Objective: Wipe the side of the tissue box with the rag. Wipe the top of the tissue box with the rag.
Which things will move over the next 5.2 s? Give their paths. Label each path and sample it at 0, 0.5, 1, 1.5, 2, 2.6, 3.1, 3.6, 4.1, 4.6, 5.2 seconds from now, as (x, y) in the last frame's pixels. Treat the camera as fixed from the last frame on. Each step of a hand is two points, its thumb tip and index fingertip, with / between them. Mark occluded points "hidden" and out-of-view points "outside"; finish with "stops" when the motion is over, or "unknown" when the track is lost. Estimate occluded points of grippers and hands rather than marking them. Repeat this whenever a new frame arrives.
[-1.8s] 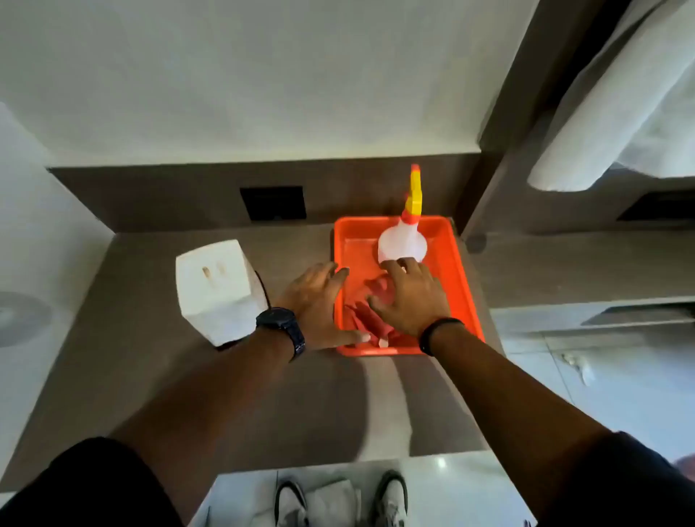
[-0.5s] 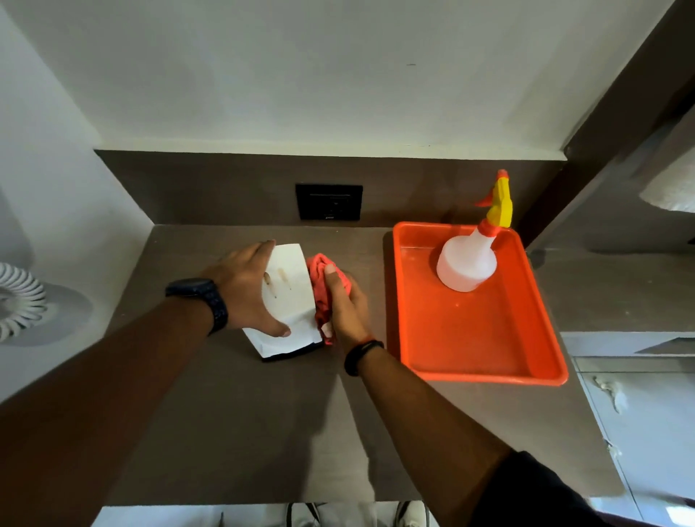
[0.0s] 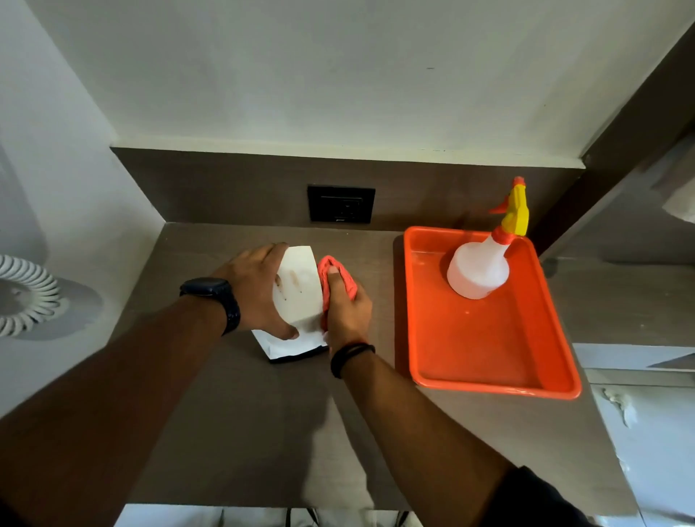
red-orange rag: (332, 283) (334, 287) (334, 282) (335, 295) (336, 286) (324, 275) (321, 263) (345, 277) (266, 261) (270, 254) (277, 263)
left hand: (299, 337)/(288, 242) (300, 337)/(289, 242) (299, 338)/(290, 243) (299, 338)/(286, 242) (299, 336)/(287, 241) (300, 334)/(287, 243) (300, 333)/(288, 244) (302, 333)/(284, 238) (285, 330)/(235, 214) (286, 327)/(235, 219) (290, 328)/(238, 219)
right hand: (328, 267)/(326, 271) (329, 275)/(325, 276) (331, 270)/(324, 274) (329, 274)/(324, 283) (330, 270)/(329, 276) (322, 257)/(320, 256) (316, 246)/(312, 244) (342, 263)/(334, 263) (248, 281)/(258, 252) (253, 272)/(261, 243) (265, 288)/(270, 254)

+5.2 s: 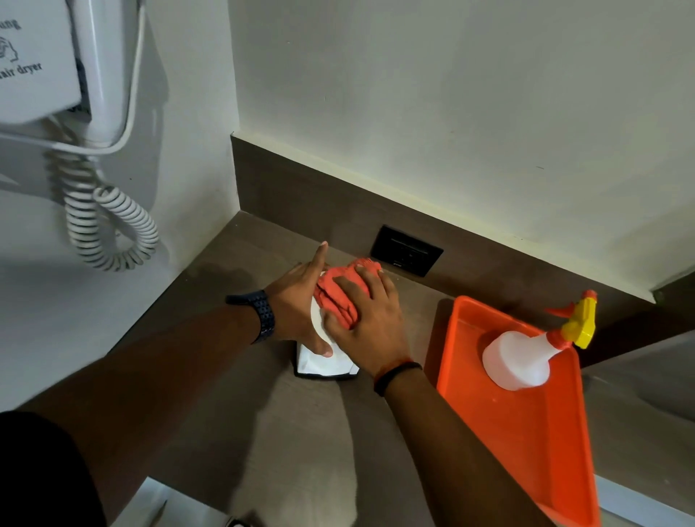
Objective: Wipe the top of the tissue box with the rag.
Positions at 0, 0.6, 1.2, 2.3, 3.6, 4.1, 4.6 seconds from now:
red-orange rag: (343, 289) (353, 297) (358, 297) (385, 334) (375, 335) stops
left hand: (334, 354)/(323, 237) (340, 355)/(326, 238) (335, 354)/(325, 242) (340, 373)/(349, 261) (336, 369)/(351, 275) stops
right hand: (327, 309)/(338, 278) (344, 320)/(346, 294) (351, 319)/(352, 293) (377, 322)/(383, 312) (377, 318)/(372, 310) (375, 313)/(366, 308) (379, 309)/(367, 306)

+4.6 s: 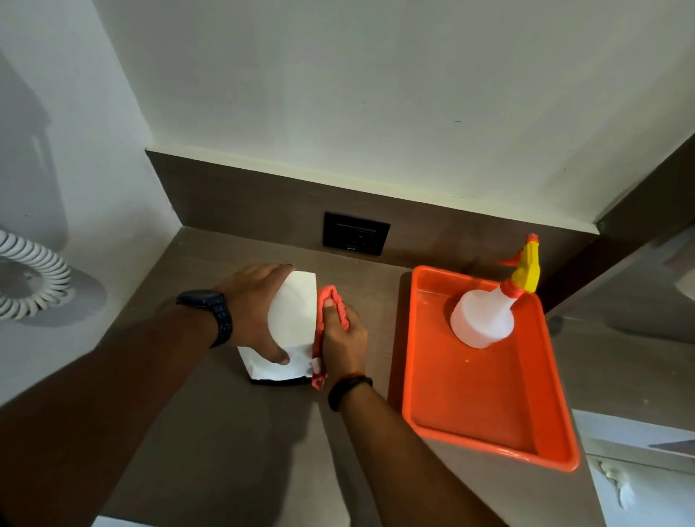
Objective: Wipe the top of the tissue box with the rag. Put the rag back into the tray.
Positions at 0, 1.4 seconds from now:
red-orange rag: (329, 318) (448, 363)
left hand: (289, 363)/(293, 264) (452, 416)/(443, 313)
right hand: (325, 296)/(314, 296) (435, 357)/(442, 335)

